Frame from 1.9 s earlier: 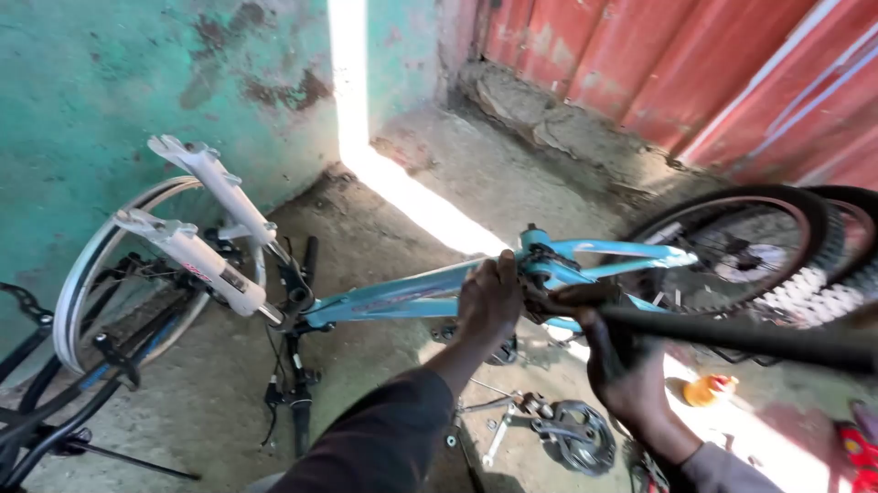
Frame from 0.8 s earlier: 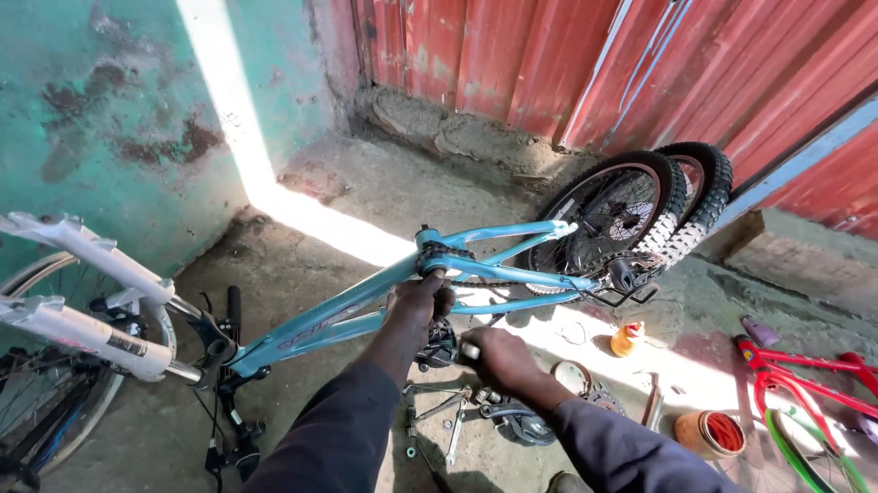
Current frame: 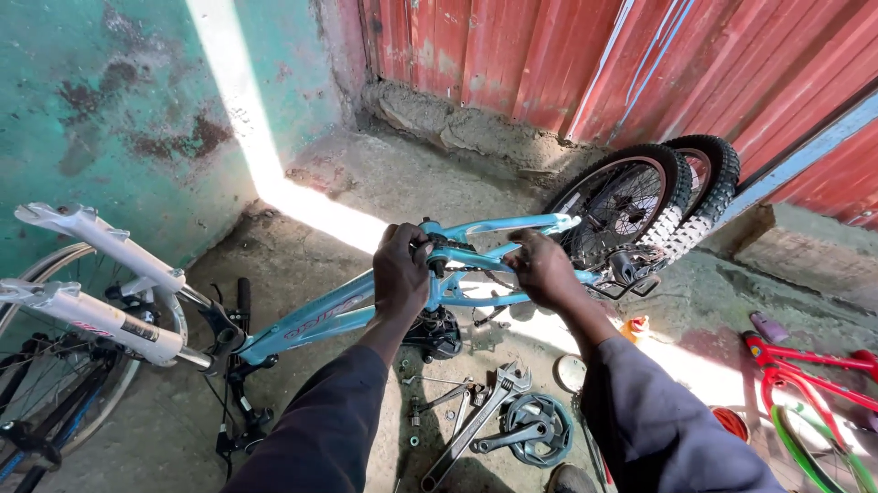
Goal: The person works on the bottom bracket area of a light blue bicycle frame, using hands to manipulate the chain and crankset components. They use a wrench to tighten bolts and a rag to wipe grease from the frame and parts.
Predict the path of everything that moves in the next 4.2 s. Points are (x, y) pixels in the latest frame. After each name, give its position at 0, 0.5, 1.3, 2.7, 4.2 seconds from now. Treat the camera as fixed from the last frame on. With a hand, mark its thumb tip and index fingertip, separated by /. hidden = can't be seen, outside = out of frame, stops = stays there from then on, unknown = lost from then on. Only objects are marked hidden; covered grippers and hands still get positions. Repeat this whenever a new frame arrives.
light blue bicycle frame: (362, 294) (362, 294) (362, 294) (362, 294) (383, 304)
bicycle chain: (453, 248) (443, 235) (449, 212) (440, 229) (408, 263)
left hand: (430, 245)/(424, 243) (420, 241)/(407, 231) (383, 229)/(388, 242) (410, 236)/(399, 236) (385, 252)/(376, 270)
right hand: (507, 261)/(508, 240) (474, 236)/(479, 228) (546, 195)/(539, 189) (478, 232)/(479, 231) (438, 257)/(426, 270)

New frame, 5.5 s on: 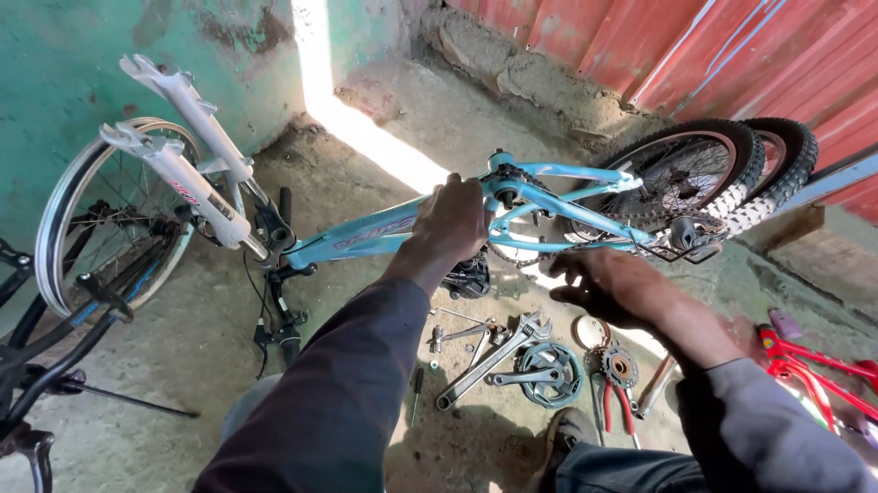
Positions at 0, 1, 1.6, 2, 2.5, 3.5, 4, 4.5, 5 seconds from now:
left hand: (483, 210)/(472, 199) (471, 229)/(468, 187) (459, 244)/(459, 184) (451, 240)/(460, 185) (451, 239)/(463, 187) (453, 236)/(463, 184) (457, 239)/(462, 184) (454, 233)/(464, 181) (448, 230)/(454, 186)
right hand: (552, 286)/(551, 274) (517, 226)/(530, 203) (504, 208)/(502, 219) (499, 213)/(523, 217) (488, 233)/(522, 193) (493, 246)/(501, 221) (484, 256)/(483, 225) (493, 218)/(526, 204) (547, 218)/(514, 203)

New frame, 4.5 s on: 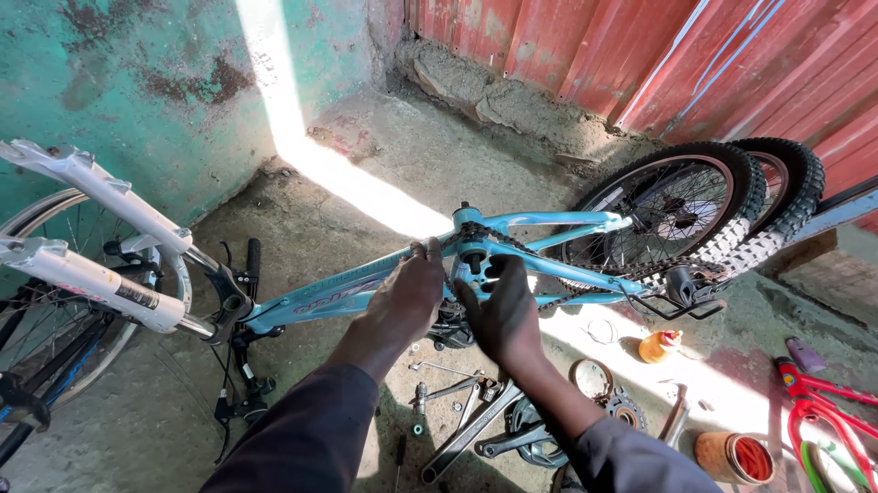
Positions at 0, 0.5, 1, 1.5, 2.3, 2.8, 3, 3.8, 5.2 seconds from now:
light blue bicycle frame: (377, 274) (369, 280) (372, 278) (378, 281) (365, 278) (366, 277) (366, 278) (364, 283) (429, 263)
left hand: (424, 294)/(433, 237) (416, 291)/(422, 242) (420, 286)/(423, 250) (446, 262)/(440, 243) (438, 269)/(448, 241) (430, 264)/(443, 237) (428, 266)/(444, 239) (429, 272)/(443, 243) (443, 273)/(414, 255)
right hand: (461, 280)/(498, 261) (519, 279)/(485, 259) (463, 266)/(488, 260) (487, 255)/(497, 245) (504, 272)/(515, 265) (519, 277)/(530, 284) (519, 272)/(531, 282) (518, 279)/(529, 274) (484, 374)/(478, 373)

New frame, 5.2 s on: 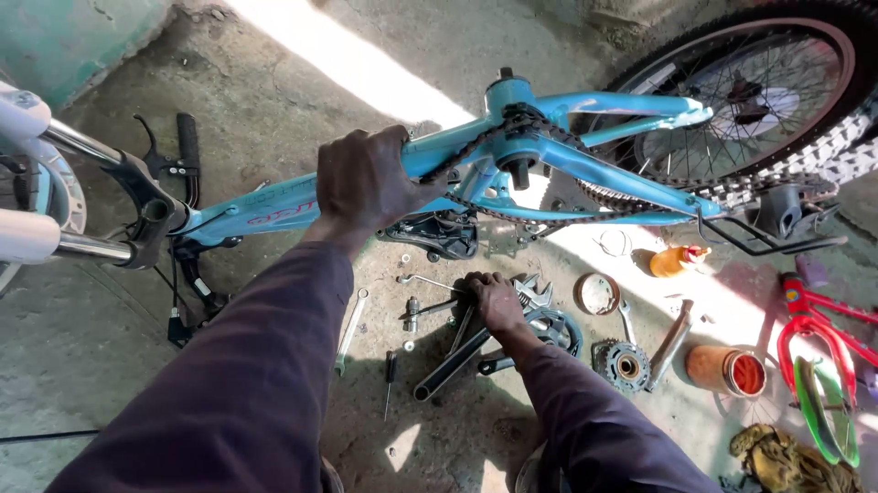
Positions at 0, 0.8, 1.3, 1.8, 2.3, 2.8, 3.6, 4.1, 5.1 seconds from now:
large adjustable wrench: (464, 356) (464, 356) (464, 356) (464, 356) (559, 333) (583, 292) (594, 273) (577, 285) (586, 305)
crankset with chainrings: (551, 336) (551, 336) (590, 330) (651, 306) stops
metal seat post tube: hidden (535, 319) (535, 319) (535, 319) (535, 319) (535, 319) (535, 319) (535, 319) (614, 316)
right hand: (478, 292)/(470, 289) (581, 360)/(608, 364) (556, 329)/(555, 343) (514, 321)/(534, 318) (536, 323)/(544, 337) (571, 297)/(578, 303) (587, 291)/(598, 290) (570, 290)/(583, 275) (570, 308)/(590, 315)

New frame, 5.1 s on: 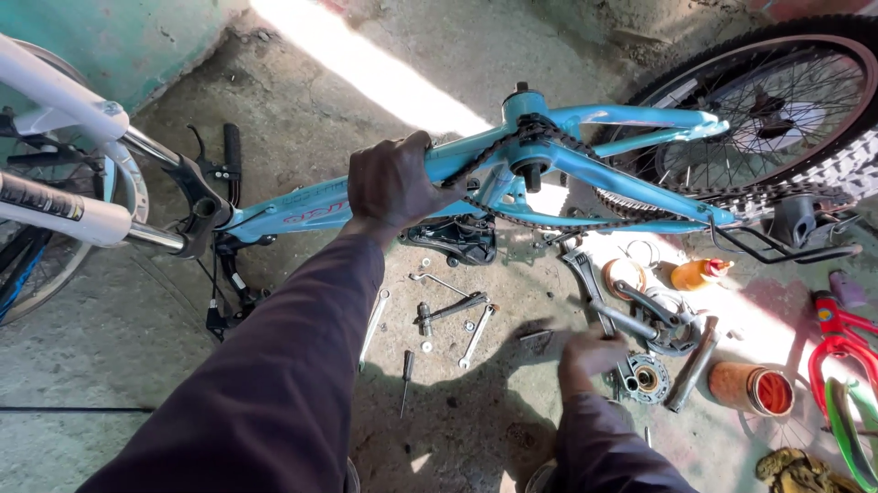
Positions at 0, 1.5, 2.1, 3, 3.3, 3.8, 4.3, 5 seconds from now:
light blue bicycle frame: (442, 164) (442, 164) (446, 162) (445, 166) (438, 166) (426, 112) (355, 173) (376, 154)
bicycle chain: (539, 130) (539, 130) (539, 130) (539, 130) (539, 130) (539, 130) (539, 130) (522, 90)
metal seat post tube: (624, 322) (632, 305) stops
small silver spanner: (476, 336) (470, 362) (501, 343) (494, 362) stops
thin socket spanner: (440, 283) (453, 308) (487, 317) stops
black-handled screwdriver: (406, 377) (406, 377) (406, 377) (408, 379) (435, 361) stops
left hand: (464, 178)/(427, 155) (464, 180)/(427, 158) (465, 177)/(428, 155) (466, 176)/(425, 162) (461, 175)/(424, 158) (438, 139)/(398, 81) (501, 99)/(456, 119) (524, 136)/(502, 96)
right hand: (587, 321)/(608, 329) (484, 342)/(483, 334) (473, 347)/(482, 340) (399, 383)/(419, 378) (421, 376)/(437, 371) (564, 204)/(571, 184) (533, 253)/(544, 225) (534, 272)/(544, 239)

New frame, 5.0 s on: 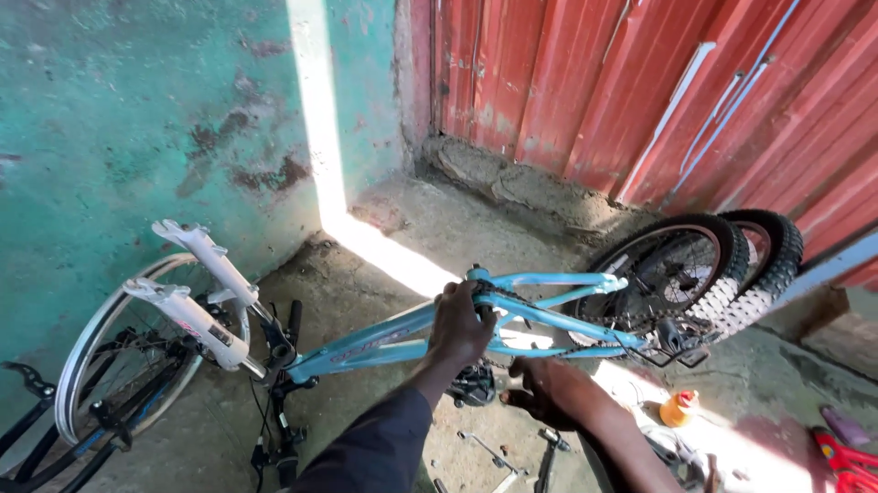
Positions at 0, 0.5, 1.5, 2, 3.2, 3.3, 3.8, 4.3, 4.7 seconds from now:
light blue bicycle frame: (409, 329) (405, 341) (388, 357) (401, 345) (411, 356) (421, 347) (410, 356) stops
left hand: (493, 314)/(479, 293) (473, 297)/(476, 286) (443, 308)/(445, 310) (468, 295)/(467, 295) (198, 254)/(162, 249) (337, 260)/(320, 236) (473, 339)/(477, 319) (479, 330)/(473, 306) (480, 330)/(471, 309)
right hand: (508, 399)/(515, 377) (522, 386)/(525, 366) (508, 319)/(480, 327) (497, 324)/(486, 342) (493, 327)/(484, 344) (494, 327)/(488, 345) (505, 322)/(504, 339) (530, 334)/(525, 340) (521, 330)/(510, 342)

